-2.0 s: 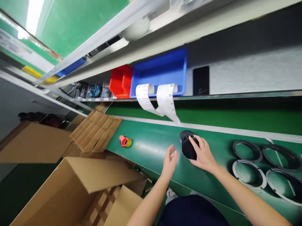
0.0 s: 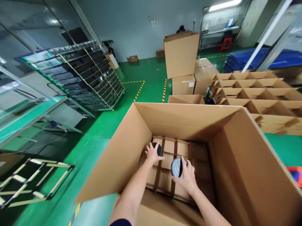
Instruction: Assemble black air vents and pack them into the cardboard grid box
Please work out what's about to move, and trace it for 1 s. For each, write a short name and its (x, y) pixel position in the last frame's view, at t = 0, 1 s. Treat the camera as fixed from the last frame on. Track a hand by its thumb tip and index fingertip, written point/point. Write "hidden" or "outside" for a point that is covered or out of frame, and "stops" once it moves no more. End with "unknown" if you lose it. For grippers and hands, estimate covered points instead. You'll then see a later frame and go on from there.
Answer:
round black air vent: (178, 167) (169, 145)
left hand: (163, 160)/(158, 142) (164, 147)/(163, 140)
right hand: (175, 177)/(182, 157) (168, 148)/(171, 141)

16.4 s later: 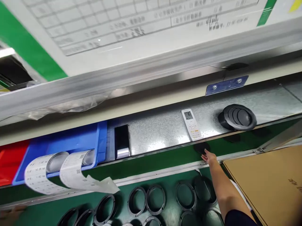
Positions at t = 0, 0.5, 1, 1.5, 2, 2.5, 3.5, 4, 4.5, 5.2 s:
round black louvered air vent: (201, 147) (136, 212) outside outside outside (215, 220) (210, 225) outside stops
round black louvered air vent: hidden hidden hidden (227, 140) (227, 140) (227, 140) (227, 140) (223, 137) (174, 175) outside
right hand: (205, 148)/(205, 150) (144, 219)/(151, 219) outside outside outside outside/(217, 208) outside/(200, 208) (226, 139)/(225, 141) (182, 171)/(186, 175) outside

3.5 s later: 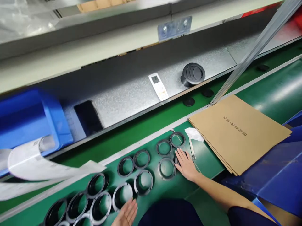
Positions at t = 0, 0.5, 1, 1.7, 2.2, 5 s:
round black louvered air vent: (189, 101) (188, 102) (152, 137) (132, 214) (135, 224) (168, 172)
round black louvered air vent: (207, 93) (207, 93) (207, 93) (207, 93) (207, 93) (149, 132)
right hand: (176, 165)/(174, 152) (190, 103)/(190, 105) (158, 133)/(161, 135) (136, 210)/(131, 202) outside/(134, 217) (155, 134)/(155, 135)

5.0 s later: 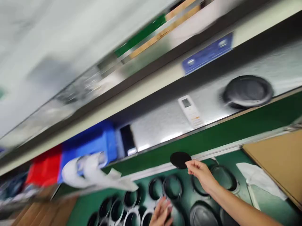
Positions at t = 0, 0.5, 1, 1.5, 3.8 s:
round black louvered air vent: (204, 215) (204, 215) (204, 215) (204, 215) outside
round black louvered air vent: (180, 159) outside outside outside hidden
right hand: (188, 164)/(187, 165) outside outside outside outside

